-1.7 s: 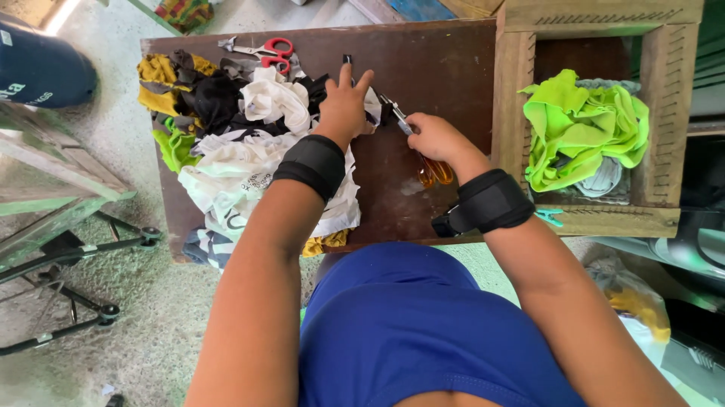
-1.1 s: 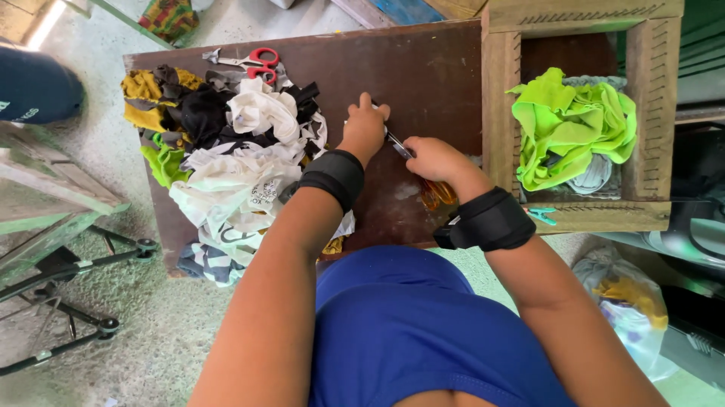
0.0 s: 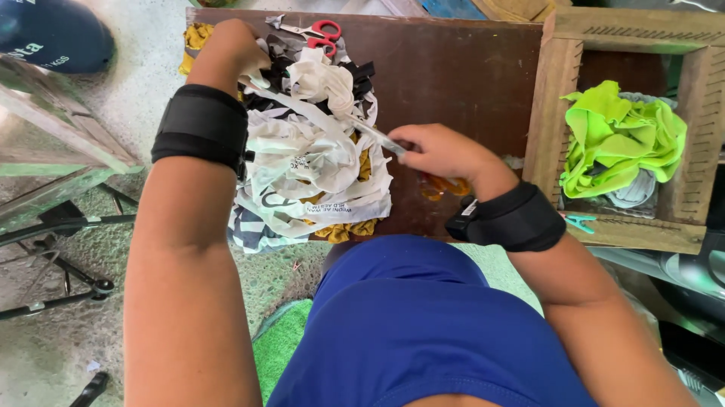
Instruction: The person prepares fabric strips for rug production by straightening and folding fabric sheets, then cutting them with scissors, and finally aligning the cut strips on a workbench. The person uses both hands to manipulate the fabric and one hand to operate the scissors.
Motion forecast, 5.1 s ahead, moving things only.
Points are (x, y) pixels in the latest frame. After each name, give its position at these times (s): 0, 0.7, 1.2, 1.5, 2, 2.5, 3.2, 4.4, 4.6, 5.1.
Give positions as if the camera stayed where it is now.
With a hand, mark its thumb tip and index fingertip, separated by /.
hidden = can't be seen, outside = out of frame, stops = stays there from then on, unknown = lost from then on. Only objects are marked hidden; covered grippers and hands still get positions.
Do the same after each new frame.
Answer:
orange-handled scissors: (408, 156) (482, 154) (479, 184) (456, 167) (392, 132) (428, 142) (434, 141) (437, 143) (452, 149) (482, 160)
white fabric scrap: (278, 97) (245, 81) stops
black fabric scrap: (360, 77) (360, 77) (360, 77) (360, 77) (364, 85) (368, 91) (346, 42) (355, 64) (350, 59) (350, 59)
left hand: (267, 64)/(264, 51) (371, 129)/(372, 113) (406, 148)/(405, 149) (336, 99)/(334, 92) (345, 92)/(353, 84) (358, 87)/(365, 71) (343, 29)/(351, 24) (351, 61)/(370, 54) (377, 89)/(385, 90) (430, 115)/(431, 102)
right hand: (403, 158)/(388, 142) (477, 156)/(467, 139) (471, 181)/(459, 166) (451, 168)/(439, 152) (390, 129)/(382, 118) (427, 141)/(416, 139) (431, 141)/(422, 136) (433, 142)/(423, 135) (447, 149)/(439, 142) (478, 169)/(482, 135)

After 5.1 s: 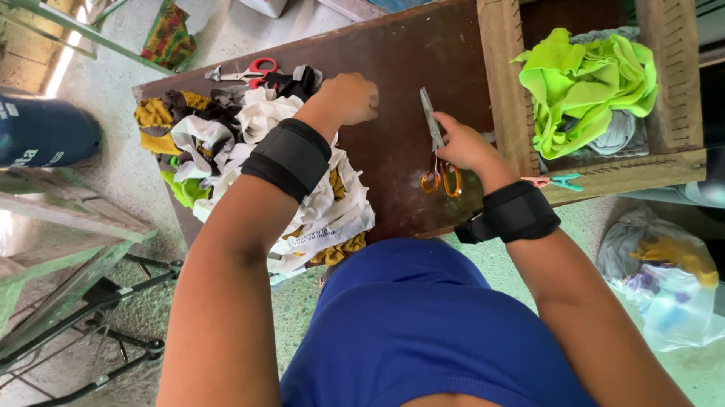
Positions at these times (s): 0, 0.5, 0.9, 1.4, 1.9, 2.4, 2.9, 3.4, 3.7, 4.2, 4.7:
orange-handled scissors: (437, 145) (413, 145) (405, 149) (405, 149) (405, 149) (405, 149) (405, 149) (405, 149) (442, 143) (437, 147) (394, 134)
long white fabric strip: hidden (291, 163) (291, 176) (260, 147) (312, 154) (306, 156) (300, 128) (326, 135) stops
left hand: (372, 116)/(370, 103) (278, 132)/(283, 116) (189, 179)/(186, 160) (181, 198)/(179, 185) (324, 220)/(325, 184) (257, 179)/(258, 167) (255, 184)/(243, 163) (396, 165)/(402, 146) (451, 188)/(457, 159) (450, 203)/(441, 163) (420, 194)/(412, 151)
right hand: (438, 154)/(433, 118) (412, 147)/(416, 145) (311, 167)/(304, 160) (302, 150)/(285, 144) (339, 152)/(315, 154) (355, 148)/(350, 147) (350, 114)/(345, 97) (463, 130)/(468, 116) (480, 192)/(481, 175) (480, 203)/(474, 184) (451, 200)/(444, 182)

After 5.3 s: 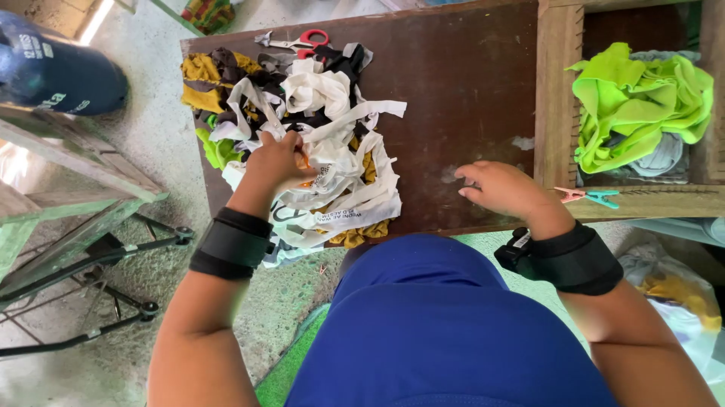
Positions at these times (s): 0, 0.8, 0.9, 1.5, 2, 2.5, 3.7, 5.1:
teal clothespin: (603, 197) (604, 207) (606, 210) (600, 223) (594, 234) (591, 204) (352, 127) (365, 142)
pink clothespin: (571, 194) (569, 204) (566, 203) (557, 220) (565, 229) (554, 201) hidden (414, 158)
left hand: (316, 177)/(296, 145) (526, 192)/(532, 179) (539, 209)/(548, 196) (559, 231)/(569, 205) (574, 234)/(578, 223) (560, 212)/(553, 192) (359, 135)/(346, 123) (631, 185)/(610, 166)
right hand: (462, 192)/(459, 176) (619, 212)/(615, 195) (626, 222)/(627, 198) (624, 234)/(622, 208) (616, 249)/(618, 224) (611, 219)/(617, 189) (402, 136)/(392, 102) (657, 208)/(657, 187)

